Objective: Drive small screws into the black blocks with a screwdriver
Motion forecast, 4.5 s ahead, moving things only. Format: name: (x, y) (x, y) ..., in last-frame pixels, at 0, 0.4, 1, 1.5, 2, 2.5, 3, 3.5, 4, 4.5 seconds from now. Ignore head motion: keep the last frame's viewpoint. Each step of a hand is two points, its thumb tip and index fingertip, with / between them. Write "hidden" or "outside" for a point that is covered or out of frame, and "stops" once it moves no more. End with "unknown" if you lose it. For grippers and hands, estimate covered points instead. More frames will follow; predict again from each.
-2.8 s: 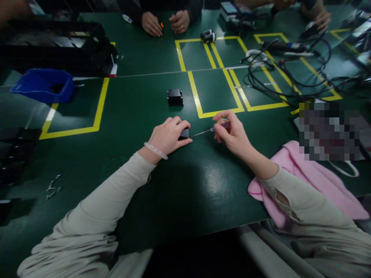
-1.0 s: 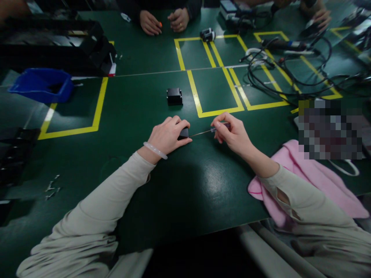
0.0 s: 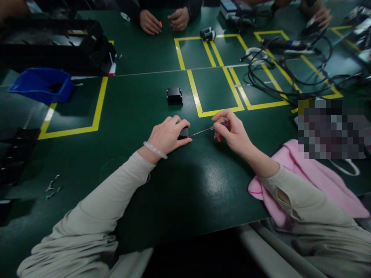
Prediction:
right hand: (213, 124)/(215, 122) (212, 124)/(215, 122) (213, 122)/(217, 125) (218, 116)/(216, 123) (215, 118)/(216, 126) (214, 121)/(215, 123) (212, 124)/(215, 121) (212, 125)/(216, 120) (210, 127)/(214, 121) (212, 124)/(215, 121)

